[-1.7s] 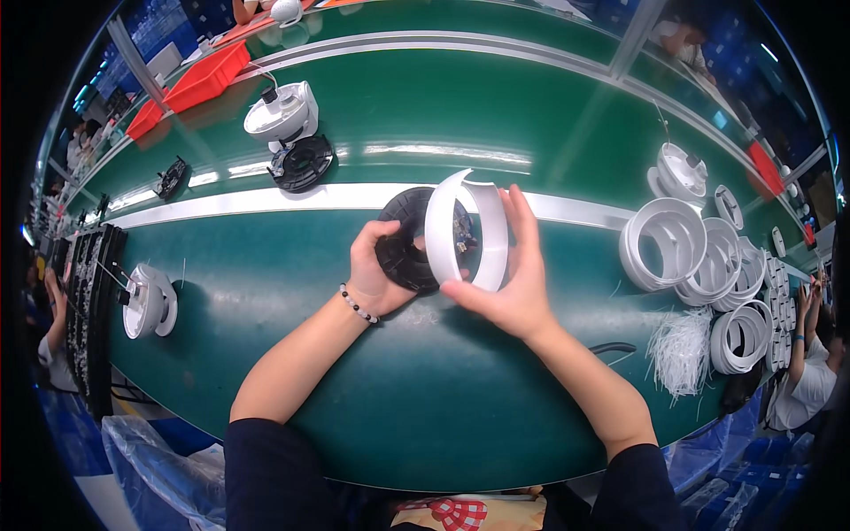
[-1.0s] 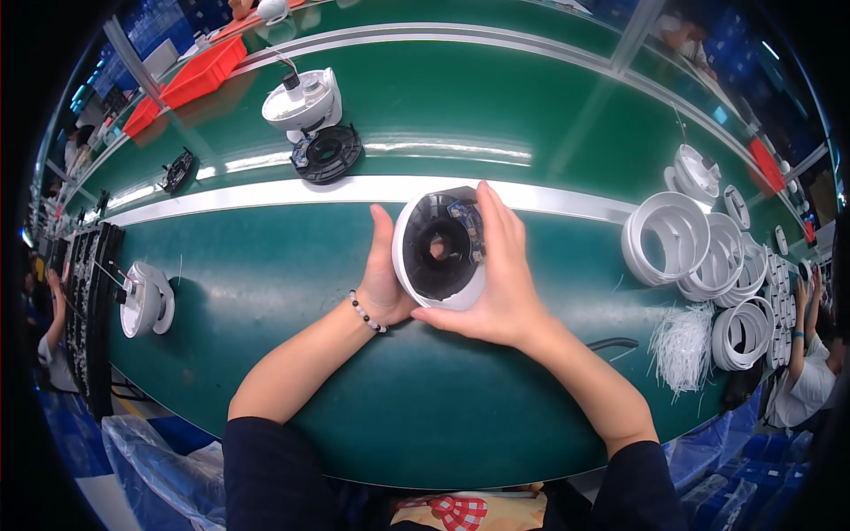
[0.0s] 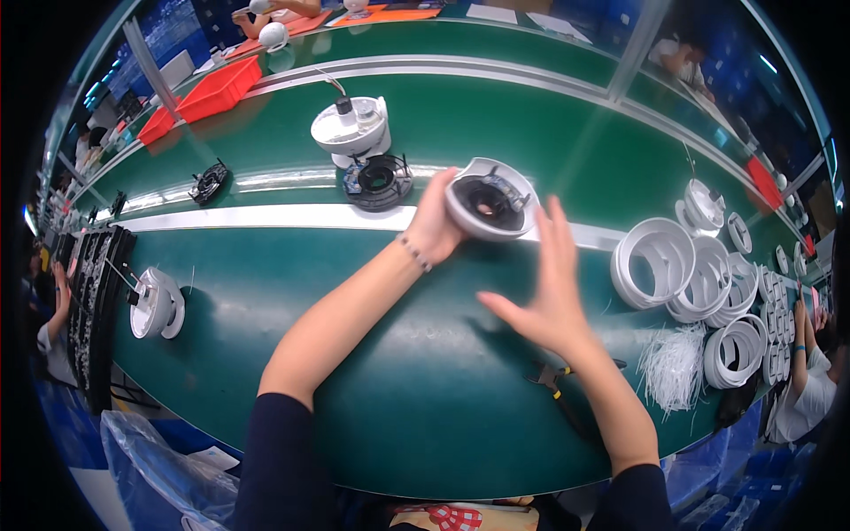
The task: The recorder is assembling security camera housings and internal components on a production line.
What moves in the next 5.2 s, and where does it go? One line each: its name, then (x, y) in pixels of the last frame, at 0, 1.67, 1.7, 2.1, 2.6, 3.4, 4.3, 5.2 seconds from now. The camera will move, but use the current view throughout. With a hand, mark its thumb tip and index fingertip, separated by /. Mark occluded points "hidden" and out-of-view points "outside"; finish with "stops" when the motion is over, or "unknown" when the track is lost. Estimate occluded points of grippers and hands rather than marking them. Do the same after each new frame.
black round camera module: (489, 202) (515, 172) stops
white notched housing ring: (491, 200) (517, 172) stops
black and yellow cutting pliers: (562, 385) (484, 60) (479, 59) (441, 87) (448, 93) (451, 93) (467, 100) (465, 102)
left hand: (452, 169)/(485, 179) (373, 161)/(364, 144) (367, 139)/(358, 125) (385, 117)/(380, 115) (401, 115)/(398, 115) (404, 101)/(401, 101) (406, 105)/(404, 105) (410, 104)/(410, 106)
right hand: (488, 302)/(540, 211) (526, 84)/(491, 39) (517, 74)/(480, 35) (465, 85)/(429, 65) (467, 96)/(438, 68) (466, 98)/(442, 72) (477, 105)/(456, 82) (477, 104)/(452, 84)

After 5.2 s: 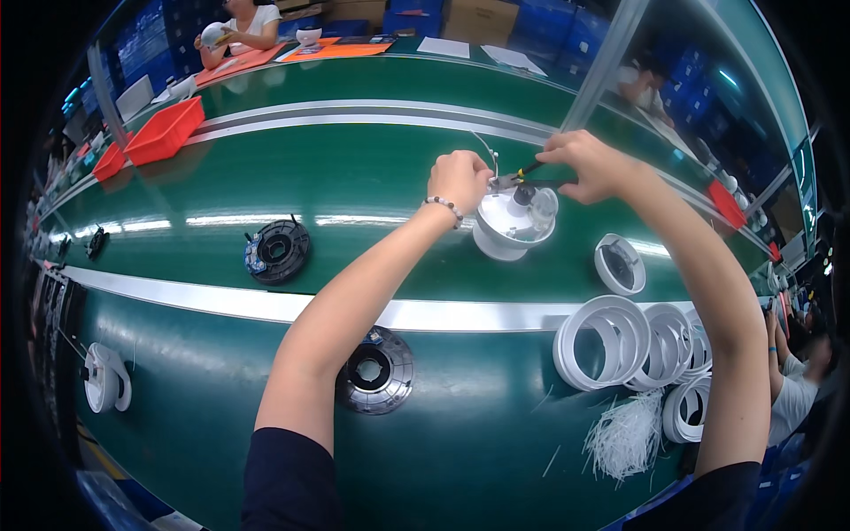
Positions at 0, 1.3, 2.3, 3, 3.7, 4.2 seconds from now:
black round camera module: (278, 251) (323, 263) (260, 308) (239, 350) (270, 353) (264, 344)
white notched housing ring: hidden (652, 337) (451, 387) (314, 328) (302, 340) (289, 338)
black and yellow cutting pliers: (529, 175) (448, 438) stops
left hand: (486, 173)/(483, 175) (302, 244)/(304, 231) (291, 295)/(297, 271) (278, 368)/(319, 297) (251, 276)/(341, 287) (253, 279)/(332, 286)
right hand: (570, 187)/(545, 162) (616, 333)/(635, 325) (434, 402)/(441, 326) (283, 375)/(389, 257) (295, 392)/(358, 265) (292, 396)/(351, 266)

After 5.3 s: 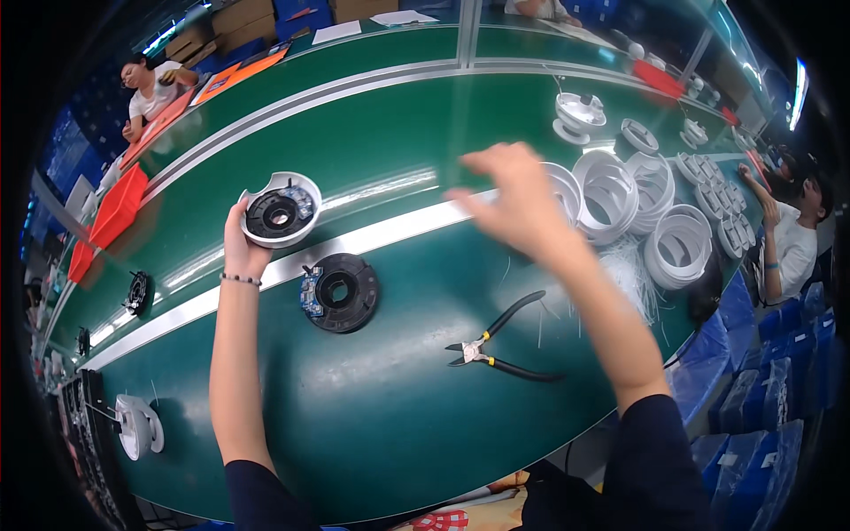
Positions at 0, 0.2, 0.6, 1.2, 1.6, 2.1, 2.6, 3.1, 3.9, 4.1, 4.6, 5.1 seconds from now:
black round camera module: (339, 292) (339, 292) (339, 292) (294, 312) (287, 322) (257, 318) (220, 332) (178, 361) (157, 372) (148, 372) (120, 382) (157, 280)
black round camera module: (280, 212) (277, 211) (247, 226) stops
white notched housing ring: (282, 211) (279, 211) (247, 225) stops
white notched housing ring: (535, 220) (535, 220) (522, 211) (367, 308) (362, 331) (345, 316) (239, 326) (181, 356) (149, 375) (150, 372) (119, 384) (164, 277)
left hand: (246, 199)/(264, 192) (251, 199)/(256, 199) (312, 264)/(302, 244) (287, 323)/(245, 276) (276, 310)/(274, 290) (268, 321)/(262, 299) (209, 312)/(254, 291) (189, 310)/(226, 302) (183, 323)/(212, 310) (173, 321)/(212, 309) (157, 341)/(183, 322) (181, 235)/(202, 234)
right hand: (462, 198)/(476, 160) (562, 165)/(560, 164) (563, 156)/(556, 151) (378, 303)/(359, 296) (387, 374)/(349, 271) (359, 359)/(375, 248) (258, 368)/(282, 265) (229, 392)/(220, 278) (226, 403)/(184, 307) (216, 398)/(190, 298) (200, 400)/(171, 313) (309, 242)/(345, 186)

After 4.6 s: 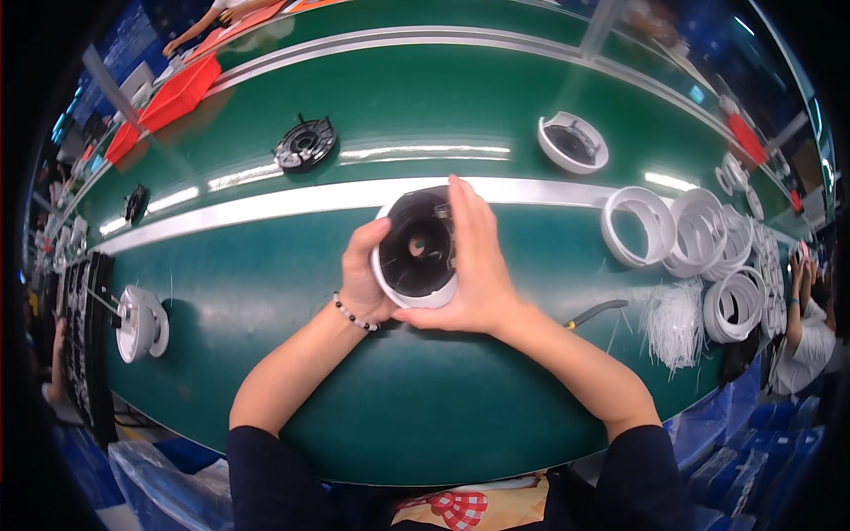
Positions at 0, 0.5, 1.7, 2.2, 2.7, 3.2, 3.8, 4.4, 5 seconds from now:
black round camera module: (418, 247) (440, 134) (590, 157) stops
black round camera module: (305, 143) (305, 143) (337, 173) (381, 219) (376, 250) (370, 250) (375, 253) (352, 243) (353, 114)
white notched housing ring: (417, 250) (442, 136) (590, 157) stops
white notched housing ring: (639, 226) (639, 226) (465, 239) (449, 203) (421, 234) (413, 238) (399, 247) (365, 238) (360, 114)
left hand: (379, 213)/(432, 202) (390, 109)/(407, 120) (338, 204)/(331, 185) (394, 253)/(371, 213) (308, 205)/(394, 206) (292, 211)/(388, 207) (290, 211)/(390, 205) (299, 201)/(362, 193) (304, 104)/(312, 109)
right hand: (407, 309)/(457, 182) (622, 184)/(649, 158) (448, 306)/(466, 204) (410, 241)/(472, 172) (382, 306)/(438, 180) (367, 318)/(422, 182) (362, 323)/(410, 185) (346, 310)/(395, 174) (593, 247)/(608, 239)

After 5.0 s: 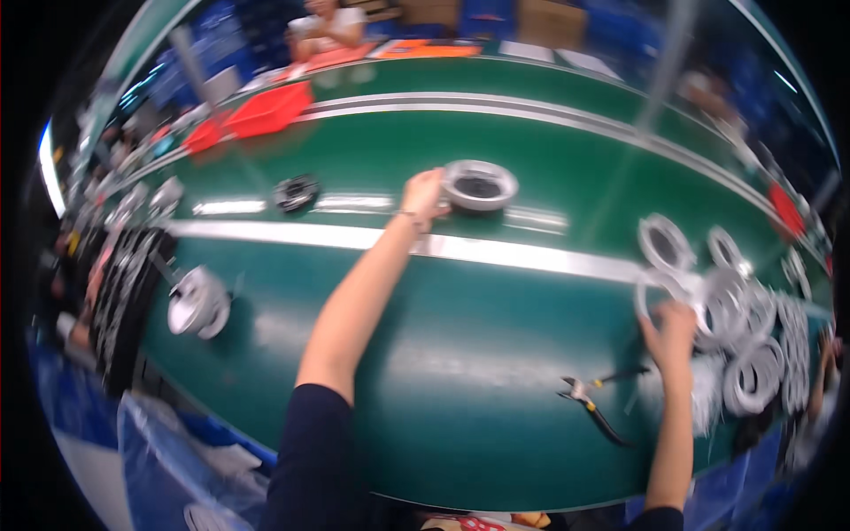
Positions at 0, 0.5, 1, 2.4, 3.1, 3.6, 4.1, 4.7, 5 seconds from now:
black round camera module: (478, 186) (584, 216) stops
black round camera module: (296, 194) (317, 192) (387, 200) (453, 281) (516, 299) (502, 285) (520, 293) (516, 298) (512, 299)
white notched housing ring: (478, 186) (585, 215) stops
white notched housing ring: (661, 300) (583, 312) (552, 331) (543, 306) (538, 292) (549, 292) (580, 276) (527, 294) (527, 295)
left hand: (441, 168)/(441, 172) (304, 188)/(284, 195) (379, 203)/(367, 193) (451, 292)/(457, 259) (489, 270)/(525, 275) (474, 285)/(503, 265) (486, 271)/(523, 277) (474, 265)/(519, 270) (473, 265)/(518, 274)
right hand: (646, 320)/(658, 315) (605, 347)/(610, 341) (568, 372)/(577, 332) (538, 344)/(558, 268) (523, 335)/(573, 259) (545, 318)/(572, 268) (600, 294)/(580, 261) (510, 332)/(558, 269) (505, 339)/(564, 264)

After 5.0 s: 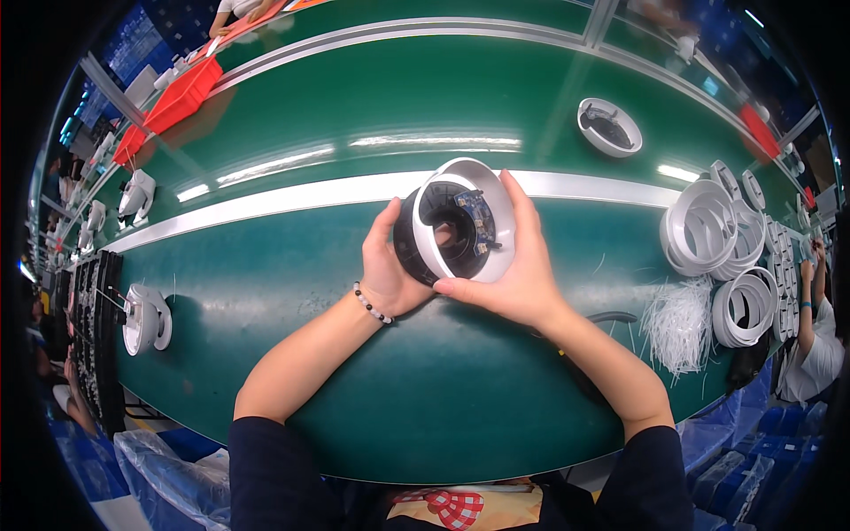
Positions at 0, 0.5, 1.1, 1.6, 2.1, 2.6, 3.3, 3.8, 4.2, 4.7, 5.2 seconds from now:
black round camera module: (442, 234) (441, 249) (443, 242) (447, 248) (449, 251) (448, 257) (474, 111) stops
white notched housing ring: (464, 224) (450, 250) (442, 243) (444, 249) (447, 251) (443, 259) (474, 111) stops
black and yellow cutting pliers: (570, 342) (570, 342) (570, 342) (570, 342) (570, 342) (570, 342) (570, 342) (570, 342) (570, 342) (573, 297) (570, 262)
left hand: (392, 196)/(455, 195) (396, 205)/(454, 204) (382, 197)/(462, 196) (384, 205)/(463, 205) (390, 211)/(465, 207) (415, 249)/(465, 229) (352, 134)/(335, 120) (476, 264)/(496, 232) (469, 231)/(488, 188) (476, 245)/(493, 203) (456, 244)/(476, 235)
right hand: (445, 283)/(512, 175) (445, 329)/(480, 183) (424, 314)/(494, 189) (421, 309)/(480, 186) (423, 310)/(483, 186) (416, 326)/(486, 194) (438, 262)/(457, 214) (450, 272)/(442, 228) (571, 389)/(595, 334) (560, 342)/(580, 349) (430, 319)/(460, 313)

